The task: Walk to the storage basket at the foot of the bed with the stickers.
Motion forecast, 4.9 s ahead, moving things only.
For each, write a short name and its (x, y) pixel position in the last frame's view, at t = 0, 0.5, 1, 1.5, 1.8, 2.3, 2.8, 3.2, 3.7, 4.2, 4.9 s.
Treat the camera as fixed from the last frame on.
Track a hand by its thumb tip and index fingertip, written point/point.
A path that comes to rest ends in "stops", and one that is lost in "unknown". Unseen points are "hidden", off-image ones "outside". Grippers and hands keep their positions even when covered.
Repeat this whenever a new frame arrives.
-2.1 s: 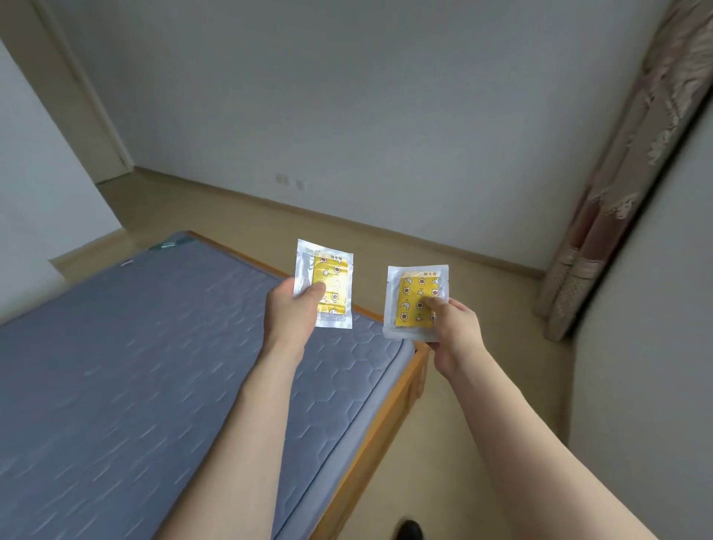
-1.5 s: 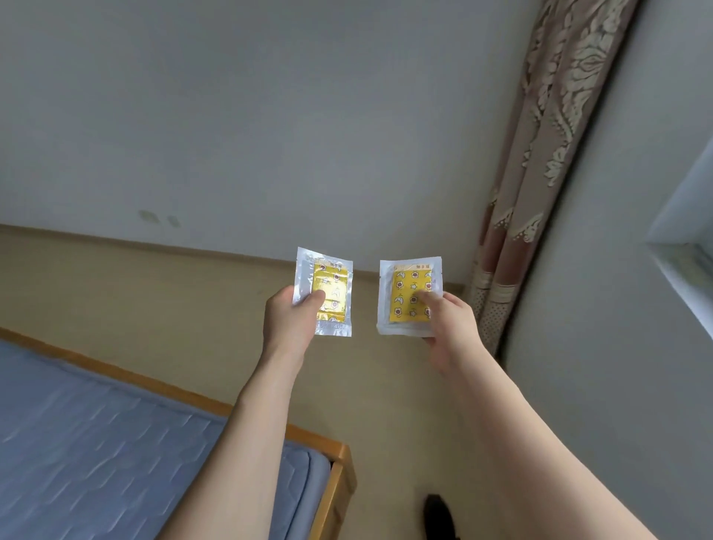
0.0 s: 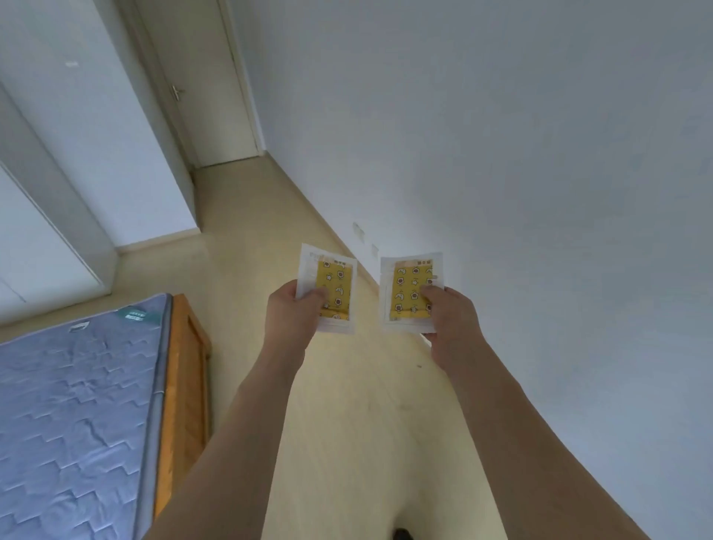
yellow sticker pack: (329, 288) (287, 205) (234, 150) (208, 132) (186, 124) (121, 120) (54, 134) outside outside outside outside
yellow sticker pack: (411, 292) (345, 192) (274, 139) (242, 122) (218, 113) (150, 108) (82, 121) (13, 127) outside outside outside
left hand: (324, 293)/(329, 289) (285, 207)/(286, 201) (232, 150)/(232, 145) (207, 133)/(208, 128) (184, 124)/(185, 121) (121, 119)/(120, 119) (54, 133)/(53, 133) outside outside outside outside
right hand: (419, 292)/(414, 287) (352, 192)/(348, 187) (280, 138)/(276, 134) (246, 124)/(242, 121) (222, 116)/(218, 112) (153, 111)/(150, 108) (86, 123)/(82, 122) (16, 130)/(11, 128) outside outside outside

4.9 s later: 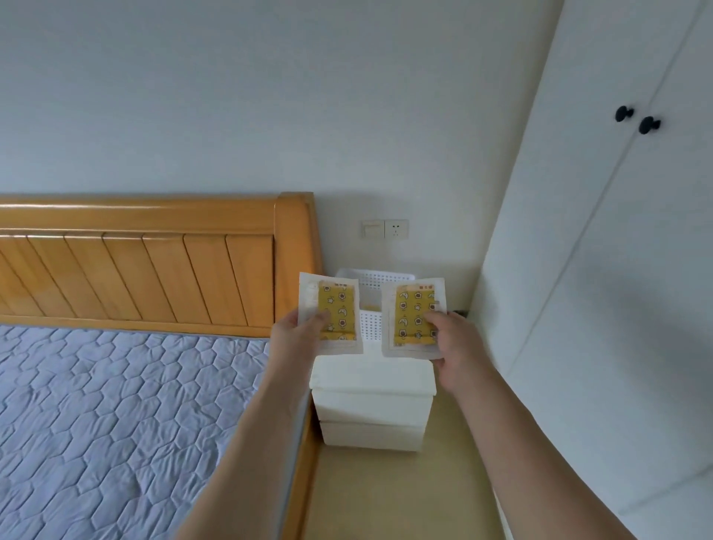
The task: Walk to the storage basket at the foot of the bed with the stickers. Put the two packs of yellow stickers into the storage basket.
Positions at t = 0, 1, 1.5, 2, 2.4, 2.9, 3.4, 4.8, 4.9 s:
yellow sticker pack: (331, 314) (354, 260) (354, 302) (357, 299) (355, 302) (356, 290) hidden hidden hidden
yellow sticker pack: (413, 317) (397, 259) (383, 308) (375, 309) (373, 309) (370, 290) hidden hidden hidden
left hand: (325, 311)/(330, 304) (352, 261)/(353, 258) (346, 300)/(347, 301) (350, 302)/(349, 292) (356, 314)/(361, 305) (353, 295)/(356, 288) (312, 244)/(305, 234) unknown
right hand: (423, 315)/(419, 309) (403, 260)/(402, 261) (390, 307)/(389, 305) (383, 308)/(381, 307) (377, 308)/(382, 306) (375, 286)/(381, 283) (339, 243)/(340, 244) unknown

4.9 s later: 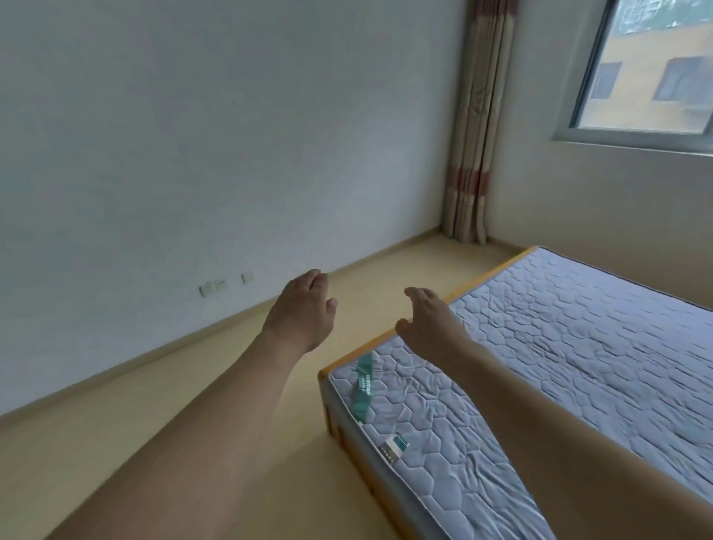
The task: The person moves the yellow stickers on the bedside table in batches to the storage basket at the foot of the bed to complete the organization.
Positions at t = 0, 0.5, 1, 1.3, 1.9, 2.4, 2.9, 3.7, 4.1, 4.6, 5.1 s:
left hand: (332, 294)/(324, 269) (243, 196)/(239, 186) (228, 164)/(228, 158) (265, 158)/(266, 152) (334, 138)/(337, 135) (385, 129)/(389, 125) (439, 120)/(444, 115) (525, 113)/(532, 107) (577, 113)/(587, 107) (644, 121)/(657, 116) outside
right hand: (404, 322)/(407, 291) (284, 213)/(286, 199) (262, 173)/(266, 162) (288, 166)/(292, 158) (347, 147)/(352, 143) (392, 136)/(397, 134) (447, 124)/(455, 119) (527, 120)/(537, 117) (581, 122)/(593, 119) (645, 131)/(659, 129) outside

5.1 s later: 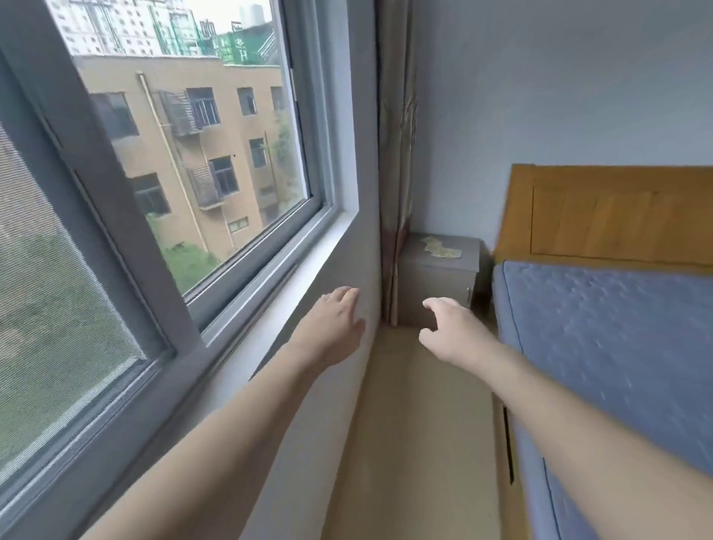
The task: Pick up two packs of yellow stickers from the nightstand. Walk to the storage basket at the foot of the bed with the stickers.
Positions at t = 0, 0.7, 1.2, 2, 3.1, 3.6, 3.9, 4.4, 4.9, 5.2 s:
yellow sticker pack: (431, 242) (431, 242) (431, 242) (431, 242) (426, 241) (422, 243) (423, 237) (457, 188) (530, 165) (588, 181)
yellow sticker pack: (433, 248) (433, 248) (433, 248) (433, 248) (431, 247) (432, 247) (434, 236) (474, 188) (544, 173) (601, 195)
left hand: (360, 316)/(357, 286) (432, 203)/(430, 194) (425, 186)/(424, 183) (439, 195)/(442, 195) (428, 242)/(422, 239) (421, 242)/(419, 242) (420, 236)/(419, 236) (456, 189)/(454, 191) (529, 167)/(532, 168) (588, 183)/(592, 184)
right hand: (425, 328)/(424, 301) (464, 220)/(465, 212) (457, 188)/(460, 183) (464, 193)/(465, 191) (435, 245)/(442, 246) (439, 244)/(442, 246) (439, 236)/(437, 235) (484, 189)/(481, 189) (557, 175)/(554, 175) (606, 199)/(605, 196)

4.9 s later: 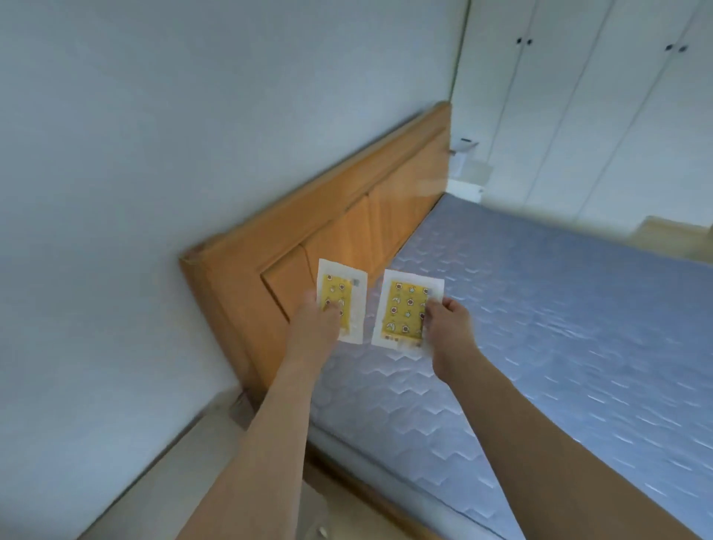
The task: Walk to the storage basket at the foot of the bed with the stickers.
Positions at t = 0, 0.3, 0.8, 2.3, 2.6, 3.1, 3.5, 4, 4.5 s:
yellow sticker pack: (340, 301) (654, 343) outside hidden hidden hidden outside outside outside
yellow sticker pack: (407, 311) outside hidden hidden hidden hidden hidden outside outside
left hand: (332, 301)/(334, 296) (645, 343)/(650, 340) outside unknown
right hand: (434, 300)/(424, 300) outside unknown

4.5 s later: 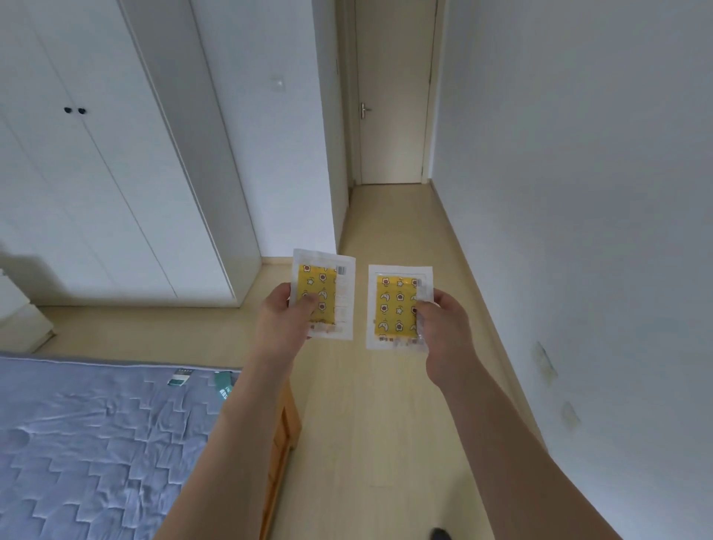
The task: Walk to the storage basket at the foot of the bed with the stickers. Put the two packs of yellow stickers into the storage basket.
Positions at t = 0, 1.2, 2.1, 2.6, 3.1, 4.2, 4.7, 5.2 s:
yellow sticker pack: (322, 294) (220, 166) (88, 163) (4, 168) outside outside outside outside
yellow sticker pack: (400, 307) (255, 164) (117, 160) (30, 165) outside outside outside outside
left hand: (312, 295)/(321, 287) (217, 168)/(218, 165) (84, 163)/(83, 160) outside outside outside outside outside
right hand: (421, 301)/(413, 288) (262, 160)/(257, 157) (121, 153)/(115, 153) (37, 160)/(29, 159) outside outside outside outside

